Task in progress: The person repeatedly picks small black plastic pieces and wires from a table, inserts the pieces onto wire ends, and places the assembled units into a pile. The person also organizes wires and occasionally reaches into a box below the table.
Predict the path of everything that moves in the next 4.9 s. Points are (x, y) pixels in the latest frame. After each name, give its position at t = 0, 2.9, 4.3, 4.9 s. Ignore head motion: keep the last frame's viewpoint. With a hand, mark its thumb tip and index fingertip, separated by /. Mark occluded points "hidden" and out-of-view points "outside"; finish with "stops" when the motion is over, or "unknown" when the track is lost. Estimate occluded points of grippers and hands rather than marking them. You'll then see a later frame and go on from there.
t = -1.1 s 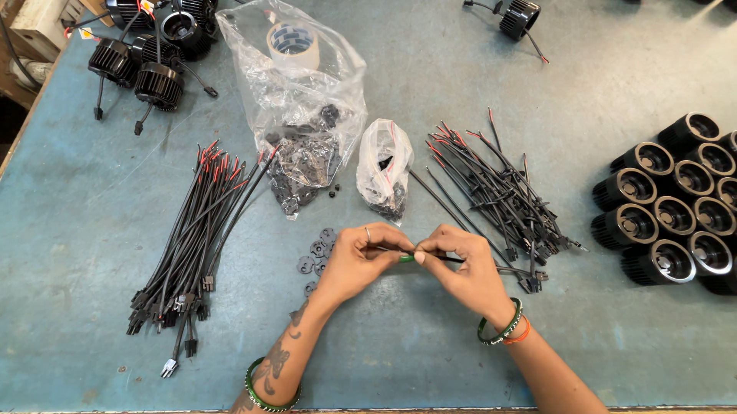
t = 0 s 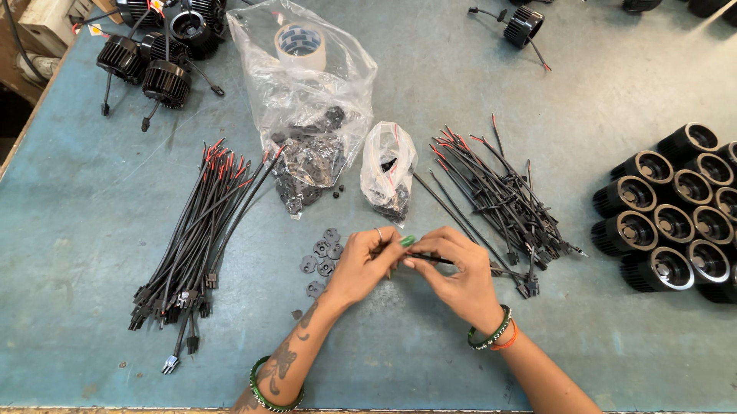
black wire with red tip and connector: (463, 227) hidden (435, 251) (432, 253)
left hand: (405, 243)/(400, 259) (359, 240)/(360, 216) (330, 240)/(335, 224) (340, 239)/(335, 224)

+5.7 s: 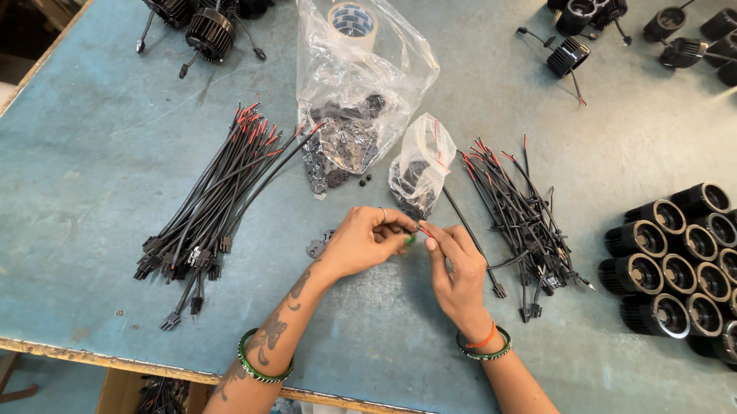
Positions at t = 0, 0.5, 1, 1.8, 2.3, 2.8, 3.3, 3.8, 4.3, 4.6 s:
flat black plastic disc: (405, 233) (413, 225) (420, 236) (425, 234) (429, 232) (421, 224) (423, 232) (423, 232) (427, 234) (429, 233)
left hand: (404, 239)/(412, 228) (403, 224)/(407, 217) (419, 243)/(420, 224) (421, 248)/(432, 218) (418, 230)/(425, 218) (412, 227)/(417, 217) (411, 236)/(418, 230) (409, 236)/(417, 223) (415, 237)/(421, 225) (417, 236)/(424, 222)
right hand: (429, 238)/(424, 222) (432, 238)/(432, 229) (431, 245)/(435, 248) (431, 245)/(432, 247) (437, 242)/(434, 242) (434, 239)/(437, 233) (432, 243)/(434, 238) (437, 243)/(439, 241) stops

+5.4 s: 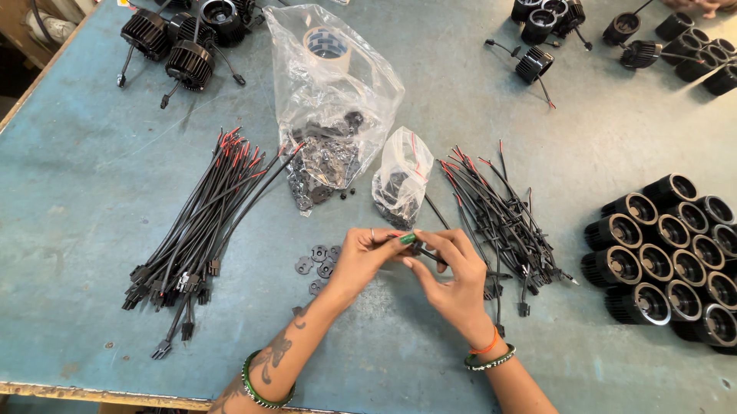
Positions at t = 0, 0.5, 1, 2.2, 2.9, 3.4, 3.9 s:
black wire with red tip and connector: (456, 267) (446, 266) (450, 271) (452, 281) (464, 280) (458, 277) (457, 279)
small black plastic bead: (343, 195) (343, 195) (343, 195) (343, 201) (403, 245) (403, 250) (405, 258)
left hand: (402, 240)/(412, 236) (390, 227)/(400, 227) (388, 230)/(393, 228) (342, 209)/(344, 203) (390, 248)/(398, 236) (392, 253)/(398, 243) (394, 260)/(400, 251)
right hand: (411, 258)/(421, 233) (417, 256)/(428, 246) (417, 252)/(414, 237) (423, 262)/(406, 241) (424, 254)/(425, 247) (420, 258)/(422, 251) (417, 263)/(415, 255)

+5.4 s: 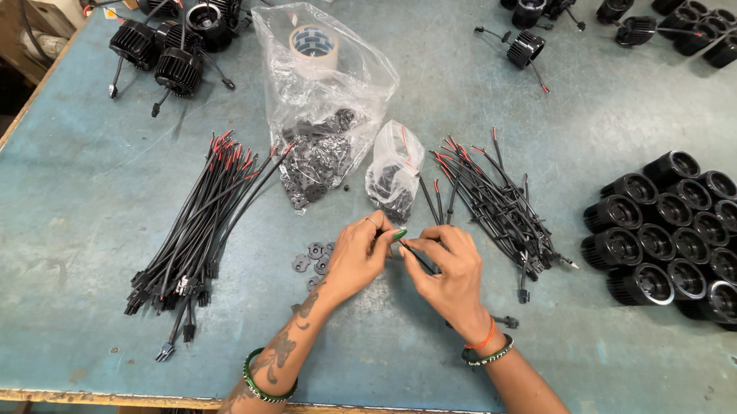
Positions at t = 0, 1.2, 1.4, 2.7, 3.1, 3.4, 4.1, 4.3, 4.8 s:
black wire with red tip and connector: (443, 283) (524, 227) hidden hidden hidden hidden hidden hidden hidden
black wire with red tip and connector: (436, 222) (436, 222) (436, 222) (434, 268) (428, 268) (430, 261) (461, 261) (471, 265) (470, 251)
small black plastic bead: (346, 187) (346, 187) (346, 187) hidden hidden hidden (384, 225) stops
left hand: (393, 231)/(388, 235) (336, 197)/(336, 199) (337, 201)/(333, 203) (339, 219)/(354, 194) (327, 206)/(332, 192) (341, 210)/(343, 203) (376, 230)/(379, 221) (372, 228)/(376, 220) (376, 234)/(382, 219)
right hand: (405, 251)/(410, 243) (501, 204)/(508, 198) (478, 210)/(493, 205) (421, 259)/(425, 256) (412, 259)/(418, 255) (414, 256)/(421, 249) (430, 240)/(433, 238) (439, 244)/(444, 242) (431, 240)/(419, 223)

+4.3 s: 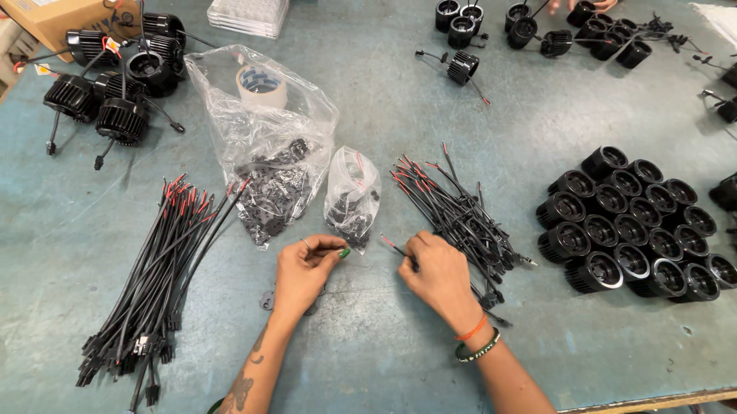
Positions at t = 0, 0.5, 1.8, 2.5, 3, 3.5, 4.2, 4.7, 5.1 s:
black wire with red tip and connector: (438, 276) (432, 264) (432, 270) (435, 274) (436, 273) (431, 266) (432, 258) stops
flat black plastic disc: hidden hidden (326, 283) (361, 268) stops
left hand: (340, 253)/(343, 244) (344, 258)/(348, 242) (325, 294)/(320, 275) (358, 275)/(358, 252) (360, 275)/(362, 248) (366, 272)/(363, 243) (355, 262)/(359, 255) (358, 275)/(357, 267) (354, 269)/(361, 258)
right hand: (407, 259)/(411, 256) (396, 257)/(382, 242) (382, 264)/(377, 257) (373, 272)/(374, 266) (373, 272)/(375, 265) (379, 268)/(374, 245) (378, 266)/(376, 251) (375, 276)/(371, 266) (379, 269)/(374, 259)

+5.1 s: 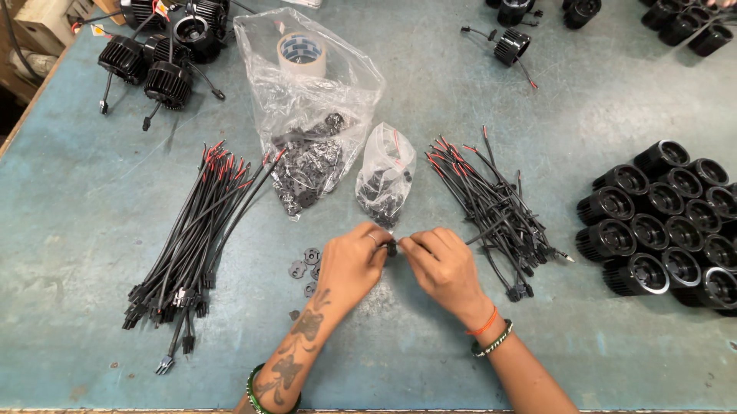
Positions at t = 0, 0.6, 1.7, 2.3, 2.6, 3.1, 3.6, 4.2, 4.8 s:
black wire with red tip and connector: (463, 244) (442, 265) (444, 259) (438, 258) (443, 266) (444, 260) (455, 263) (457, 257) (466, 263)
flat black plastic disc: (391, 247) (400, 235) (404, 237) (409, 245) (416, 249) (416, 246) hidden hidden (437, 252)
left hand: (381, 248)/(389, 237) (386, 240)/(393, 224) (395, 247)/(401, 230) (372, 225)/(377, 224) (378, 228)/(379, 232) (373, 225)/(373, 234) (339, 229)/(336, 224) (355, 227)/(349, 223) (377, 232)/(386, 224)
right hand: (407, 251)/(403, 240) (408, 245)/(405, 234) (413, 246)/(411, 240) (407, 253)/(409, 237) (401, 252)/(402, 241) (399, 251)/(402, 231) (412, 238)/(409, 227) (415, 231)/(412, 224) (414, 240)/(414, 233)

